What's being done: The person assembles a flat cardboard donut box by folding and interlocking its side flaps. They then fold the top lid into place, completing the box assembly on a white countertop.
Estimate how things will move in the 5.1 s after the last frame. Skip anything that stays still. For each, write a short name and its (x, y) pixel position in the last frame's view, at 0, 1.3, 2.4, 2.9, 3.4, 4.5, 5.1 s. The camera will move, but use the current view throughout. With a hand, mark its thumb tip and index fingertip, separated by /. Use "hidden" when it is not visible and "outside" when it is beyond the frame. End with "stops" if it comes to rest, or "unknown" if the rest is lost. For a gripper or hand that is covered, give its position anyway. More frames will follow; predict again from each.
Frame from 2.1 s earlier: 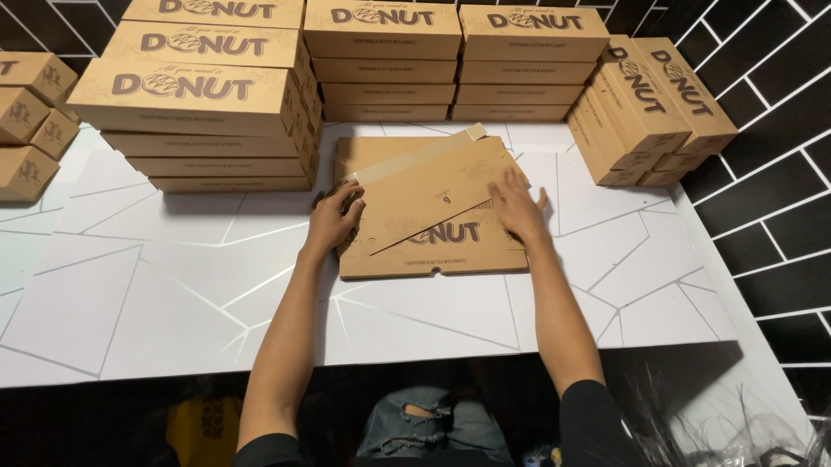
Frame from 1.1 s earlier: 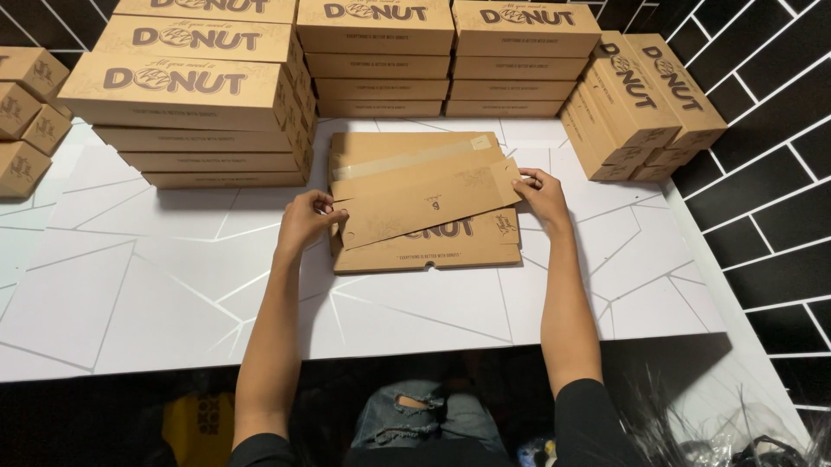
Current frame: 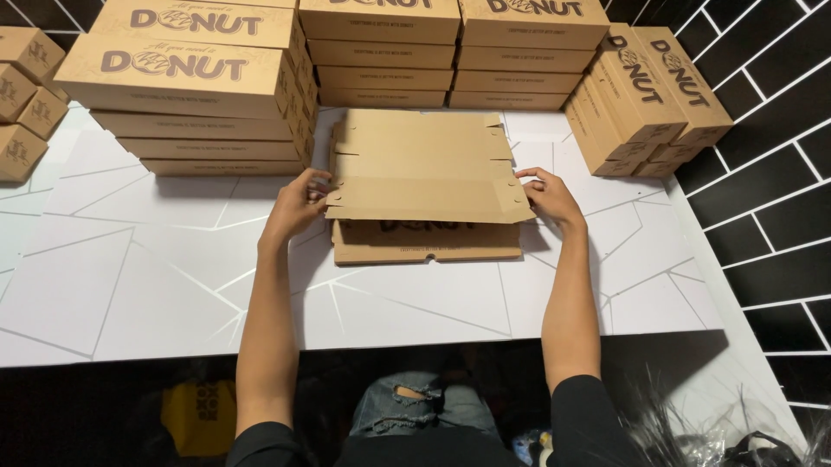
left hand: (331, 205)/(332, 178) (325, 192)/(309, 164) (352, 212)/(358, 185) (356, 248)/(358, 210) (364, 227)/(346, 178) (362, 216)/(355, 197) (373, 195)/(353, 177)
right hand: (521, 192)/(516, 176) (523, 195)/(517, 169) (506, 202)/(501, 181) (510, 227)/(504, 201) (499, 208)/(498, 183) (501, 203)/(503, 198) (453, 183)/(458, 177)

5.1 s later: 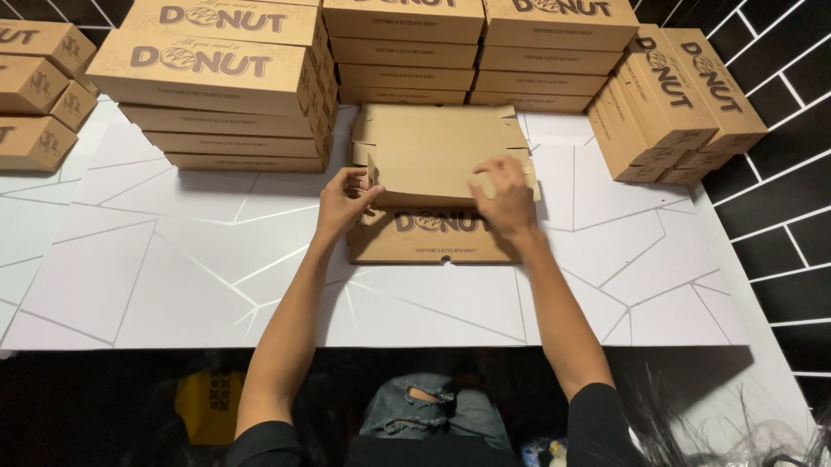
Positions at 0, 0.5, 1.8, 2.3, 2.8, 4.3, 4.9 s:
left hand: (390, 191)/(370, 173) (381, 191)/(371, 178) (379, 197)/(369, 188) (382, 190)/(379, 189) (386, 195)/(372, 186) (524, 214)/(521, 181) (525, 211)/(519, 193)
right hand: (470, 182)/(475, 176) (379, 206)/(373, 177) (385, 193)/(379, 180) (384, 191)/(381, 180) (428, 186)/(419, 171) (539, 192)/(542, 178) (534, 192)/(537, 181)

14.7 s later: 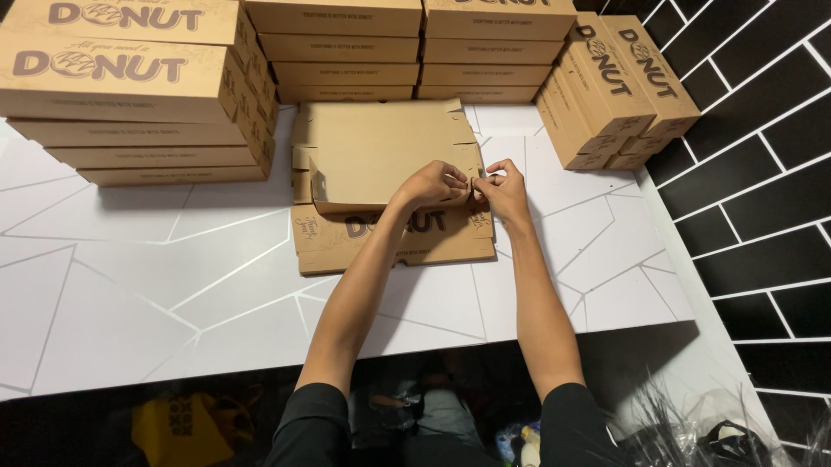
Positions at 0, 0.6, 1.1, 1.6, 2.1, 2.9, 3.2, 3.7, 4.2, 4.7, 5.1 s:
left hand: (464, 200)/(469, 187) (465, 194)/(471, 182) (470, 198)/(472, 185) (469, 194)/(468, 185) (467, 190)/(470, 186) (465, 192)/(468, 183) (462, 189)/(465, 179) (460, 186)/(461, 179) (465, 185)/(458, 175) (428, 160)/(421, 145) (328, 161)/(291, 161)
right hand: (471, 183)/(486, 172) (468, 183)/(483, 175) (469, 183)/(484, 175) (468, 186)/(481, 174) (466, 187)/(478, 176) (467, 184)/(479, 175) (467, 180)/(474, 171) (463, 181)/(474, 174) (461, 182)/(463, 180) (460, 193)/(469, 190) (469, 156)/(490, 164)

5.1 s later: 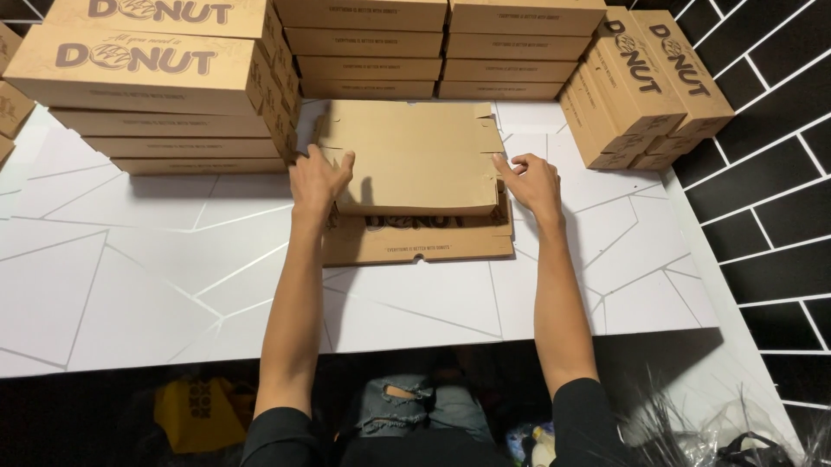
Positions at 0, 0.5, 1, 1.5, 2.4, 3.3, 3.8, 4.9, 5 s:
brown cardboard donut box blank: (412, 157) (407, 155) (413, 156) (415, 159) (425, 165) (434, 174) (436, 183) (433, 168) (437, 165)
left hand: (352, 158)/(316, 157) (337, 177)/(325, 147) (343, 176)/(335, 138) (349, 158)/(346, 158) (358, 183)/(348, 168) (356, 180)/(357, 177) (361, 184)/(361, 188) (478, 176)/(477, 180) (507, 162)/(490, 184)
right hand: (494, 156)/(514, 164) (480, 172)/(504, 158) (467, 168)/(489, 138) (480, 153)/(489, 157) (347, 171)/(356, 178) (358, 178)/(361, 183) (354, 184)/(356, 188) (508, 169)/(508, 172) (510, 170)/(513, 183)

